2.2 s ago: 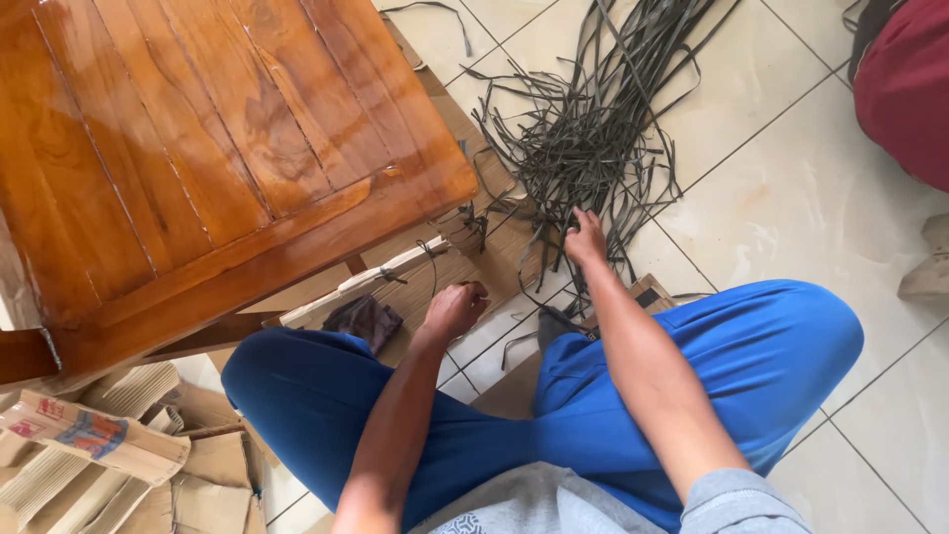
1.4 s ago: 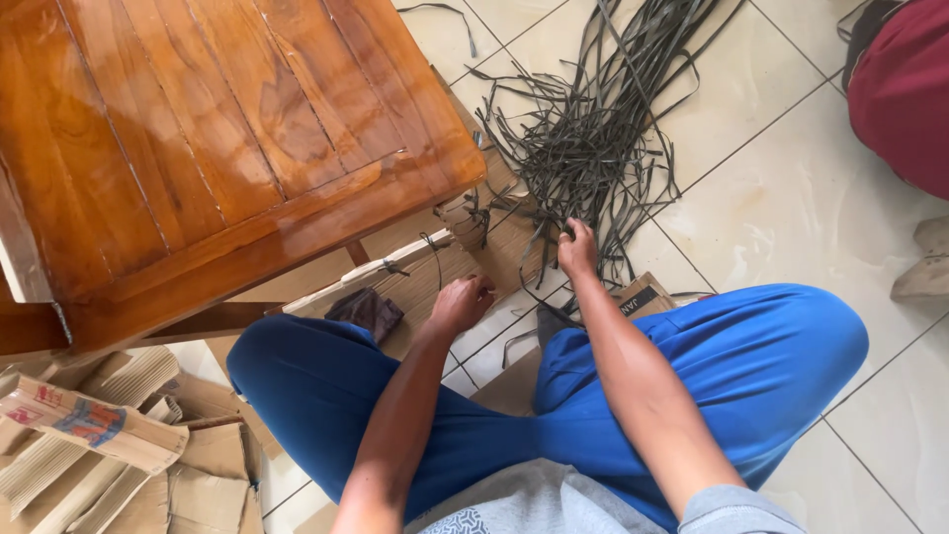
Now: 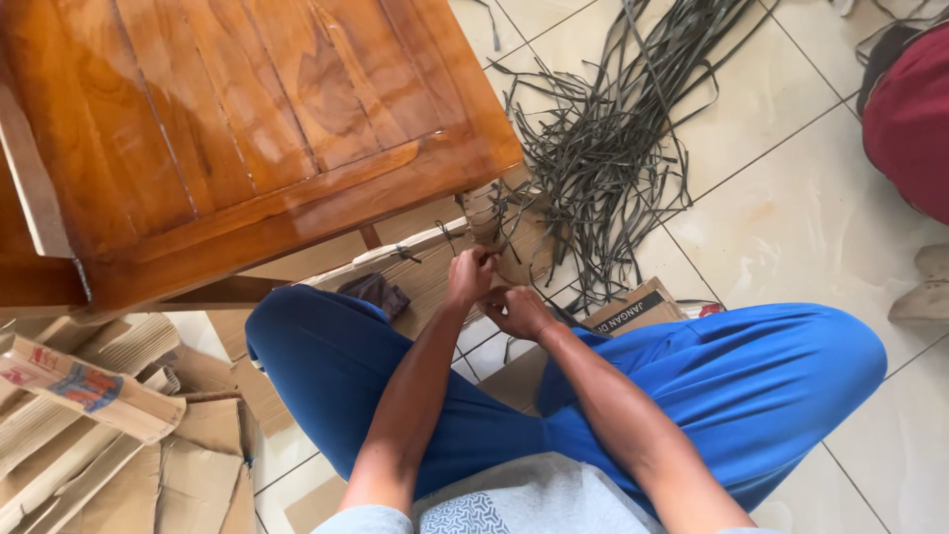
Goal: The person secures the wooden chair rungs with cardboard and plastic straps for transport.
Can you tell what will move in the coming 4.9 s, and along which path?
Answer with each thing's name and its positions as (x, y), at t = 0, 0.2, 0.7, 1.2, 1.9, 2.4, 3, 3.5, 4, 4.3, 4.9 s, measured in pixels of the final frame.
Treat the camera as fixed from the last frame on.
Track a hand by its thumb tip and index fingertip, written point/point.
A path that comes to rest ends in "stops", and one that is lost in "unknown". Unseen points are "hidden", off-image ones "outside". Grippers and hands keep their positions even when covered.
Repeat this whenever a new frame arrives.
varnished wooden chair: (252, 119) (252, 119) (252, 119) (252, 119) (252, 119) (252, 119) (252, 119) (258, 143) (248, 134) (241, 133) (237, 132)
short black plastic strap: (498, 274) (499, 276) (513, 258) (496, 278) (438, 283) (468, 244) hidden hidden hidden hidden (435, 261)
large flat cardboard sheet: (420, 267) (420, 267) (420, 267) (420, 267) (420, 267) (420, 267) (420, 267) (262, 308) (252, 296) (237, 288) (231, 281)
left hand: (495, 255)/(495, 249) (495, 258)/(496, 256) (507, 272)/(502, 266) (491, 256)/(496, 259) (410, 276)/(410, 276) (314, 284)/(315, 284) (357, 271)/(342, 256) (350, 265)/(331, 255) (355, 253)/(333, 255) (355, 250)/(337, 254) (350, 248)/(339, 244)
right hand: (484, 305)/(485, 302) (487, 310)/(485, 306) (518, 246)/(510, 251) (494, 273)/(487, 279) (431, 289)/(417, 294) (446, 229)/(468, 224) (466, 219)/(499, 192) (449, 183)/(483, 149) (435, 150)/(462, 121) (431, 141)/(454, 115) (435, 263)/(445, 267)

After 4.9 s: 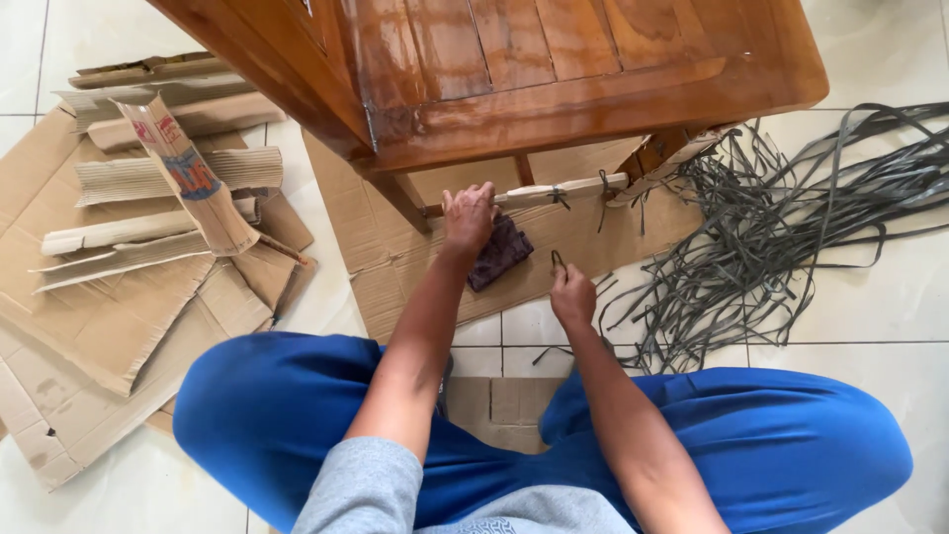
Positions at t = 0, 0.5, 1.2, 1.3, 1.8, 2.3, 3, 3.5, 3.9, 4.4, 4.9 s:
short black plastic strap: (558, 263) (533, 243) (518, 239) (517, 238) (515, 235) (522, 237) (525, 214) (523, 210) (523, 213) (523, 225) (525, 225)
left hand: (498, 207)/(491, 197) (508, 225)/(498, 210) (511, 210)/(502, 210) (511, 208)/(504, 203) (526, 192)/(505, 176) (525, 197)/(505, 187) (518, 208)/(511, 202) (519, 212)/(517, 206) (519, 208)/(515, 203) (521, 204)/(509, 199) (519, 196)/(513, 195)
right hand: (559, 264)/(561, 273) (537, 244)/(531, 251) (524, 227)/(520, 237) (522, 224)/(522, 236) (519, 226)/(519, 242) (522, 242)/(516, 244) (534, 191)/(534, 194) (525, 185)/(520, 192) (562, 210)/(547, 224) (514, 231)/(512, 222) (533, 240)/(524, 241)

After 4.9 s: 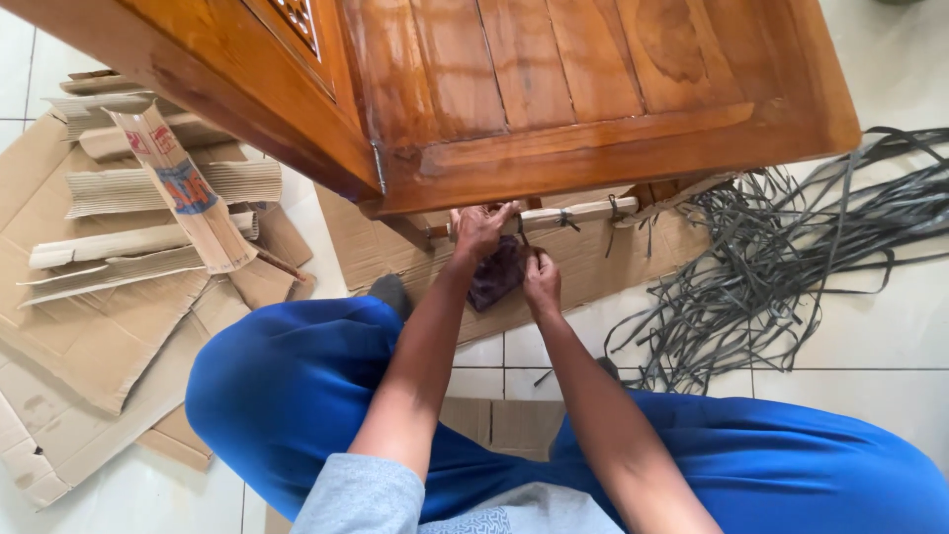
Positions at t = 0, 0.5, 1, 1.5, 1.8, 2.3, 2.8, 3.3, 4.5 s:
left hand: (516, 205)/(510, 203) (513, 223)/(509, 226) (514, 219)/(511, 222) (519, 230)/(518, 231) (522, 244)/(521, 240) (525, 247)/(524, 244) (527, 239)/(526, 236) (523, 230)/(520, 231) (528, 246)/(528, 241)
right hand: (529, 248)/(520, 249) (516, 264)/(516, 270) (520, 269)/(518, 272) (519, 265)/(524, 272) (528, 253)/(536, 262) (533, 234)/(536, 248) (525, 249)/(526, 243) (529, 253)/(534, 250) (533, 252)/(532, 247)

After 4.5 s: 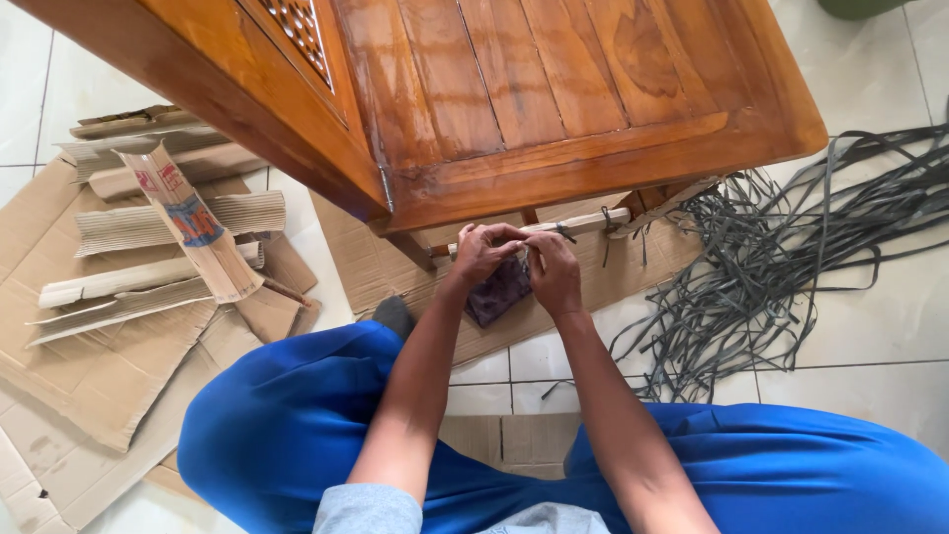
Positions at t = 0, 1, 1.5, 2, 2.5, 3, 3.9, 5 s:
left hand: (524, 244)/(524, 239) (512, 234)/(512, 222) (511, 238)/(514, 233) (523, 245)/(514, 243) (510, 223)/(508, 223) (499, 217)/(495, 234) (503, 216)/(510, 227) (518, 241)/(518, 233)
right hand: (529, 246)/(529, 241) (520, 241)/(522, 238) (526, 238)/(524, 245) (534, 237)/(530, 243) (533, 241)/(532, 246) (531, 253)/(532, 260) (533, 256)/(535, 267) (525, 238)/(528, 236)

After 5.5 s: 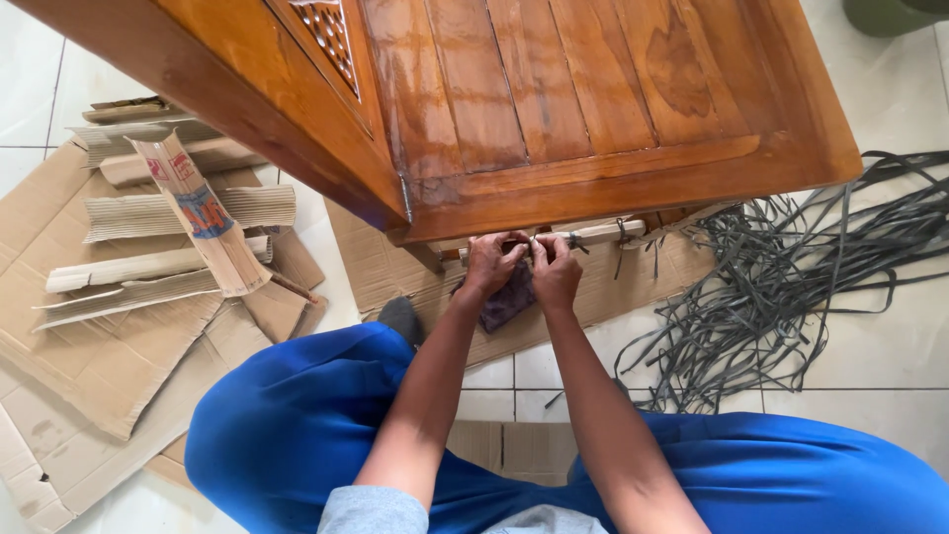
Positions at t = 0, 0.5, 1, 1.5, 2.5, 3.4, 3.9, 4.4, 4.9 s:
left hand: (526, 247)/(525, 239) (525, 244)/(523, 239) (522, 243)/(525, 239) (519, 242)/(522, 233) (517, 238)/(516, 234) (524, 236)/(517, 240) (525, 234)/(516, 238) (567, 262)/(559, 238) (620, 344)/(624, 335)
right hand: (537, 240)/(539, 241) (531, 252)/(532, 242) (531, 252)/(532, 245) (534, 252)/(533, 246) (532, 259)/(532, 257) (533, 269)/(538, 277) (537, 279)/(541, 286) (589, 311)/(591, 317) (645, 346)/(647, 347)

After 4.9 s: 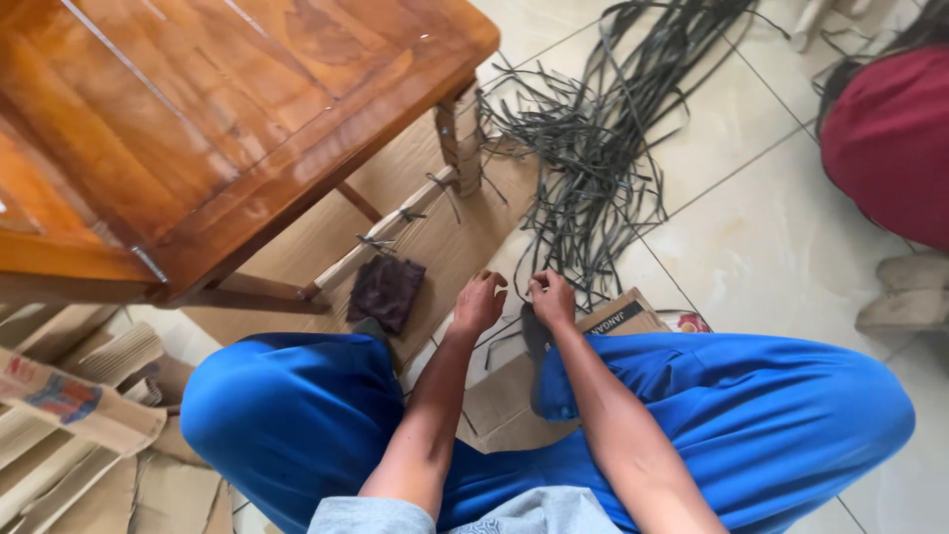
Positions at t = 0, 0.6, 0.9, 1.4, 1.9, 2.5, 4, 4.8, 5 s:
short black plastic strap: hidden hidden hidden hidden hidden hidden (460, 312) (434, 369) (440, 374)
left hand: (505, 292)/(504, 282) (496, 307)/(492, 292) (491, 308)/(487, 286) (499, 310)/(489, 279) (501, 312)/(489, 278) (503, 314)/(491, 278) (443, 300)/(444, 300) (417, 356)/(414, 352) (426, 359)/(424, 357)
right hand: (532, 279)/(536, 279) (545, 263)/(549, 263) (561, 232)/(568, 224) (572, 209)/(566, 195) (557, 227)/(552, 225) (563, 235)/(563, 208) (468, 324)/(476, 320) (440, 394)/(440, 370) (435, 386)/(431, 368)

